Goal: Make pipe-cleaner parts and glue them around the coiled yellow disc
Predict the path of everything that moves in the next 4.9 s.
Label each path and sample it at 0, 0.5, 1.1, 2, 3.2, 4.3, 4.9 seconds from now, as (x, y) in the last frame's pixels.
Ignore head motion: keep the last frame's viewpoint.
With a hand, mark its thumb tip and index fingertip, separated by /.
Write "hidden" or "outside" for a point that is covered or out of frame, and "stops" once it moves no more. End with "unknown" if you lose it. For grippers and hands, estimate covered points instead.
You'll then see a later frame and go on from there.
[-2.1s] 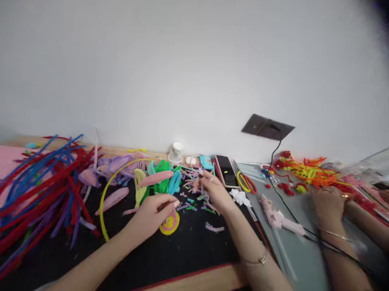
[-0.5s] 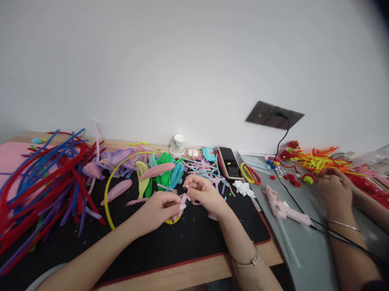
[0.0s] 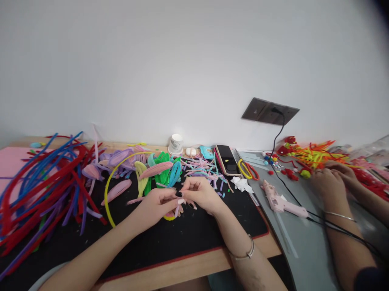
short pale lilac pipe-cleaner piece: (181, 200) (181, 198) (177, 189) (176, 198) (177, 199) (173, 201) (175, 190)
left hand: (184, 201)/(180, 210) (182, 199)/(178, 209) (178, 191)/(177, 194) (177, 198)/(172, 203) (179, 200)/(175, 207) (177, 202)/(168, 208) (176, 194)/(171, 201)
right hand: (179, 194)/(185, 196) (179, 194)/(185, 194) (180, 187)/(182, 185) (178, 193)/(180, 193) (178, 195)/(188, 202) (179, 198)/(179, 201) (179, 194)/(177, 182)

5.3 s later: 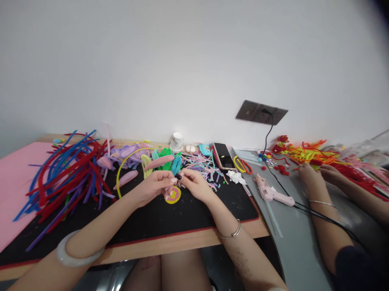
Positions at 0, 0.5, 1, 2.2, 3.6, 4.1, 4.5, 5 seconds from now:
short pale lilac pipe-cleaner piece: (176, 180) (176, 177) (179, 182) (177, 175) (179, 184) (175, 175) stops
left hand: (178, 180)/(172, 186) (177, 179)/(173, 186) (179, 184)/(177, 189) (177, 178)/(172, 184) (181, 185)/(178, 192) (176, 174)/(176, 176) (174, 171)/(173, 174) (173, 172)/(173, 180)
right hand: (178, 178)/(181, 184) (180, 177)/(179, 172) (180, 178)/(186, 183) (182, 175)/(180, 168) (180, 181)/(186, 185) (175, 182)/(177, 183) (181, 173)/(183, 174) (181, 177)/(177, 174)

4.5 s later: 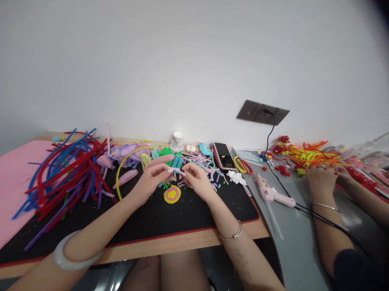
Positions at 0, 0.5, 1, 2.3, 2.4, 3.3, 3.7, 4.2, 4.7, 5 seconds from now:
short pale lilac pipe-cleaner piece: (177, 171) (177, 174) (177, 175) (181, 182) (178, 179) (180, 184) (177, 179) (180, 184) (178, 178) (178, 184)
left hand: (174, 170)/(173, 174) (173, 171)/(173, 179) (175, 173)/(173, 182) (180, 183)/(177, 189) (179, 180)/(180, 188) (180, 186)/(179, 190) (179, 180)/(174, 190) (177, 182)/(179, 187) (177, 179)/(175, 186) (177, 183)/(178, 189)
right hand: (182, 173)/(183, 174) (181, 177)/(177, 173) (181, 175)/(177, 178) (181, 176)/(182, 178) (180, 178)/(180, 180) (179, 179)/(187, 185) (179, 179)/(178, 176) (180, 176)/(187, 186) (181, 180)/(176, 176) (180, 179)/(185, 188)

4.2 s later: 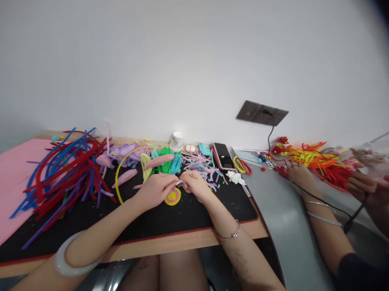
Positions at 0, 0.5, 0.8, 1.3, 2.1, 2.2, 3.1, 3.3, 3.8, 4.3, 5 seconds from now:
short pale lilac pipe-cleaner piece: (179, 184) (178, 178) (178, 184) (178, 174) (177, 173) (177, 173) (178, 179) (179, 183) (176, 175) (179, 179) (178, 178)
right hand: (180, 176)/(187, 185) (181, 179)/(176, 176) (180, 179)/(184, 188) (180, 180)/(176, 164) (183, 175)/(180, 166) (180, 181)/(178, 169) (181, 175)/(181, 178) (181, 176)/(186, 183) (180, 175)/(177, 170) (182, 175)/(188, 182) (182, 174)/(186, 182)

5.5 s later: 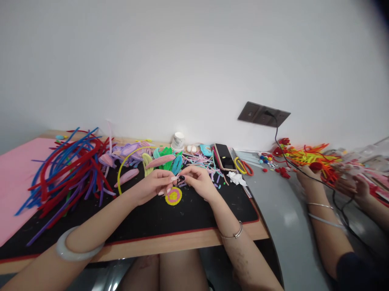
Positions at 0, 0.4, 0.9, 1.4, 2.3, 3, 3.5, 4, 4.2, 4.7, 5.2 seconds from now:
short pale lilac pipe-cleaner piece: (177, 177) (181, 182) (177, 177) (179, 180) (178, 178) (190, 168) (189, 168) (177, 173) (176, 173) (176, 176) (176, 191)
right hand: (182, 176)/(181, 176) (182, 176)/(191, 183) (182, 175)/(181, 176) (183, 175)/(189, 183) (183, 174)/(187, 180) (193, 164)/(196, 171) (194, 164)/(197, 169) (181, 174)/(185, 175) (180, 175)/(185, 176) (177, 181)/(182, 180) (179, 179)/(179, 179)

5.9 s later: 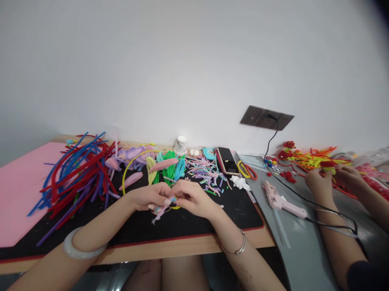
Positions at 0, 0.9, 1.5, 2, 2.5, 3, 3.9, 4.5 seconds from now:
short pale lilac pipe-cleaner piece: (163, 209) (178, 198) (171, 204) (180, 200) (176, 202) (181, 192) (173, 207) (180, 193)
left hand: (172, 203)/(165, 210) (181, 195)/(176, 201) (178, 197)/(169, 206) (181, 196)/(174, 201) (181, 197)/(175, 204) (181, 190)/(175, 198) (178, 202)/(172, 208) (181, 191)/(176, 200)
right hand: (172, 203)/(172, 200) (180, 188)/(187, 194) (178, 191)/(178, 197) (181, 188)/(188, 194) (178, 189)/(183, 196) (184, 184)/(188, 189) (178, 195)/(179, 199) (185, 184)/(190, 192)

